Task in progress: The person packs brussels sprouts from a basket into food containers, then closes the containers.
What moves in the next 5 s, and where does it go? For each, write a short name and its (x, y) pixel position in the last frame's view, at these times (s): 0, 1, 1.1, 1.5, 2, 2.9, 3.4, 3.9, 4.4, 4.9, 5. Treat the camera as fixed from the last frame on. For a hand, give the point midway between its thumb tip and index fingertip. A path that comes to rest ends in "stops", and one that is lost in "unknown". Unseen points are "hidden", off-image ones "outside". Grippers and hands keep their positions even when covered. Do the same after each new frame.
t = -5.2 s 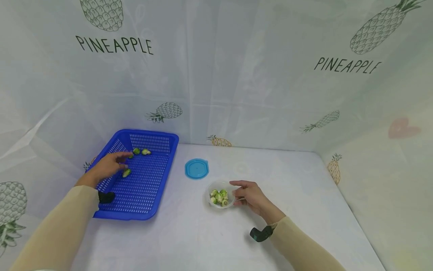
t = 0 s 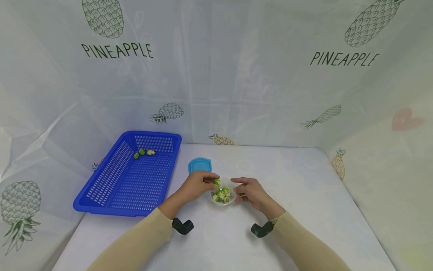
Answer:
large green brussels sprout: (217, 182) (228, 188) (228, 189) stops
left hand: (219, 184) (230, 192) (230, 192) (229, 191) (230, 189) (223, 171) (193, 148) (166, 135) (148, 128) (143, 134) (144, 135)

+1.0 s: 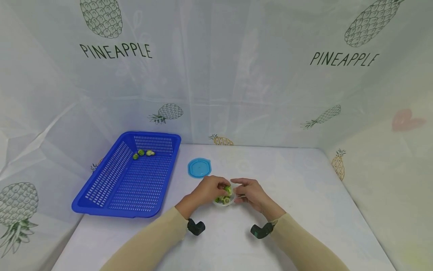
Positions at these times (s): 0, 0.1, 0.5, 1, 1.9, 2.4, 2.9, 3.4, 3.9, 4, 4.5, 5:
left hand: (230, 192) (229, 193) (229, 192) (230, 189) (222, 172) (193, 149) (165, 136) (147, 128) (142, 134) (143, 136) (147, 146) (148, 151)

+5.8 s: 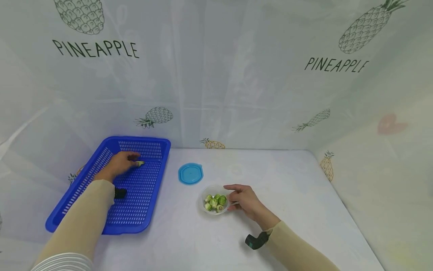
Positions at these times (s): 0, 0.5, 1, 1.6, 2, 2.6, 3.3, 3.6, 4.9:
pale brussels sprout: (140, 163) (142, 165) (143, 162) (144, 158) (146, 157) (162, 161) (192, 177) (201, 183) (209, 190)
left hand: (136, 161) (140, 166) (141, 164) (142, 158) (144, 157) (160, 163) (190, 180) (200, 186) (209, 194)

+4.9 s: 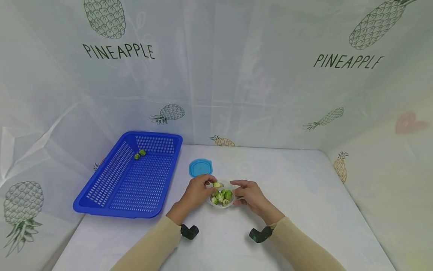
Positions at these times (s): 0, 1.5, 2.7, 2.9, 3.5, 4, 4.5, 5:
left hand: (218, 188) (214, 184) (173, 136) (161, 130) (143, 134) (142, 144) (139, 153) (142, 154)

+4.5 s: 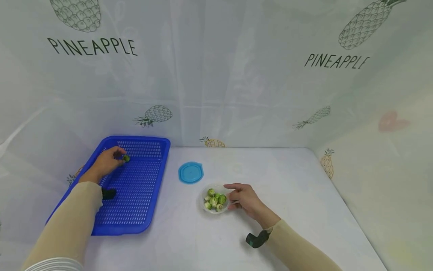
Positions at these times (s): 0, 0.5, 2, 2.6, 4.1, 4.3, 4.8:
small green brussels sprout: (127, 158) (129, 160) (134, 161) (137, 158) (158, 157) (163, 161) (179, 172)
left hand: (122, 159) (125, 160) (133, 163) (136, 160) (155, 159) (160, 162) (177, 174)

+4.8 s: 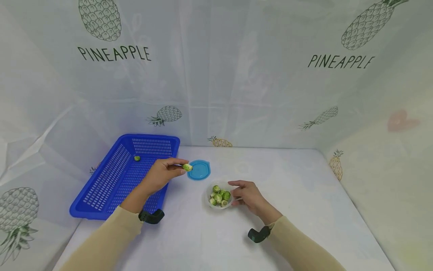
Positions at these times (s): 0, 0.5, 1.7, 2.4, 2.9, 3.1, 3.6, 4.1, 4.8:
small green brussels sprout: (187, 167) (203, 180) (216, 198) stops
left hand: (186, 169) (202, 181) (217, 201) (216, 201) (216, 198) (216, 196) (212, 183) (180, 150) (153, 138)

